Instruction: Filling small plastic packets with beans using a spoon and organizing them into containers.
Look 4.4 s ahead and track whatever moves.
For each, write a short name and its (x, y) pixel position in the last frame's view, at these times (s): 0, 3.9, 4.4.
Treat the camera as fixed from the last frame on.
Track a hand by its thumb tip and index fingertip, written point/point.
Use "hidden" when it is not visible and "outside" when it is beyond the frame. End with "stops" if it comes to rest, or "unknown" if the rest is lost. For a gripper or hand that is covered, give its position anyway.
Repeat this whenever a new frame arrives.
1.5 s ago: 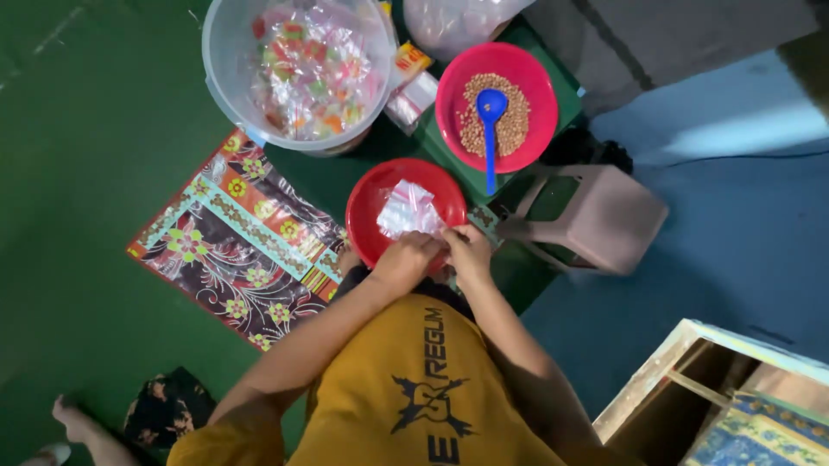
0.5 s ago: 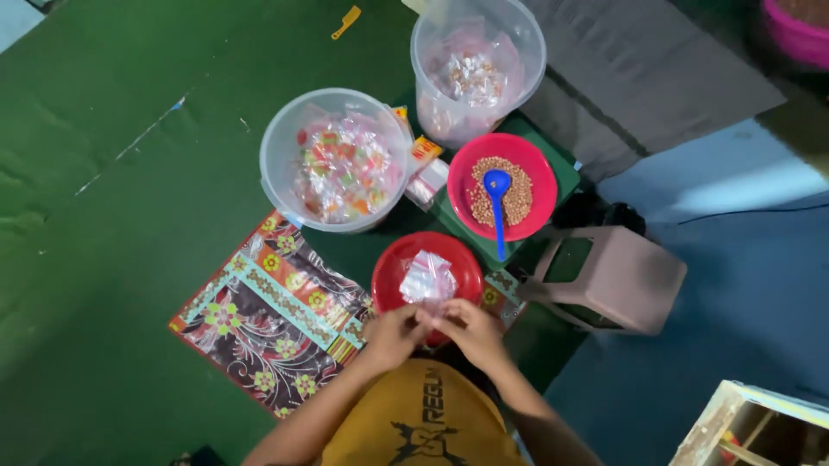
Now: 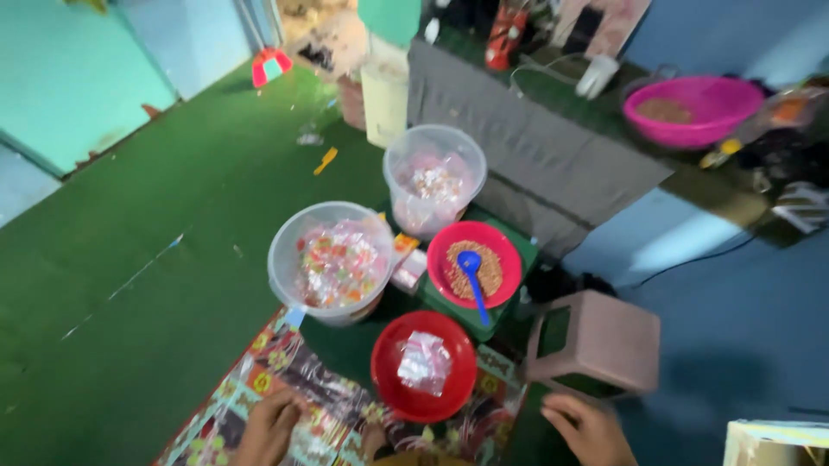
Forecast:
left hand: (295, 404)/(302, 418) (343, 456)/(341, 454) outside

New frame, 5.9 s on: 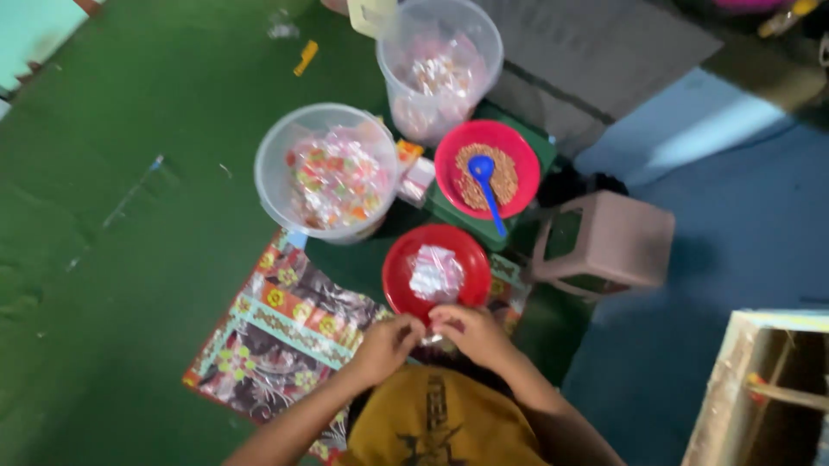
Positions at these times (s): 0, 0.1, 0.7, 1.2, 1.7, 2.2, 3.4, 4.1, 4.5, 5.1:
small clear plastic zip packet: (431, 334) (440, 331) (476, 307) (431, 310) (469, 290) (439, 280) (431, 301) (433, 286) (449, 279) (430, 268)
blue plastic spoon: (487, 188) (487, 188) (487, 188) (487, 188) (487, 188) (487, 188) (501, 168) (492, 199) (494, 203) (501, 209)
left hand: (420, 330)/(424, 333) (432, 328)/(436, 327) (477, 316)/(478, 320) (428, 310)/(430, 320) (469, 309)/(470, 306) (440, 277)/(439, 276) (430, 322)/(430, 309) (424, 296)/(428, 293) (447, 284)/(445, 283) (426, 267)/(426, 264)
right hand: (436, 326)/(434, 311) (444, 322)/(446, 300) (481, 308)/(478, 306) (436, 313)/(438, 315) (480, 296)/(491, 299) (446, 284)/(446, 273) (518, 167)/(517, 157) (516, 209)/(511, 201) (512, 218)/(508, 209) (541, 222)/(536, 213)

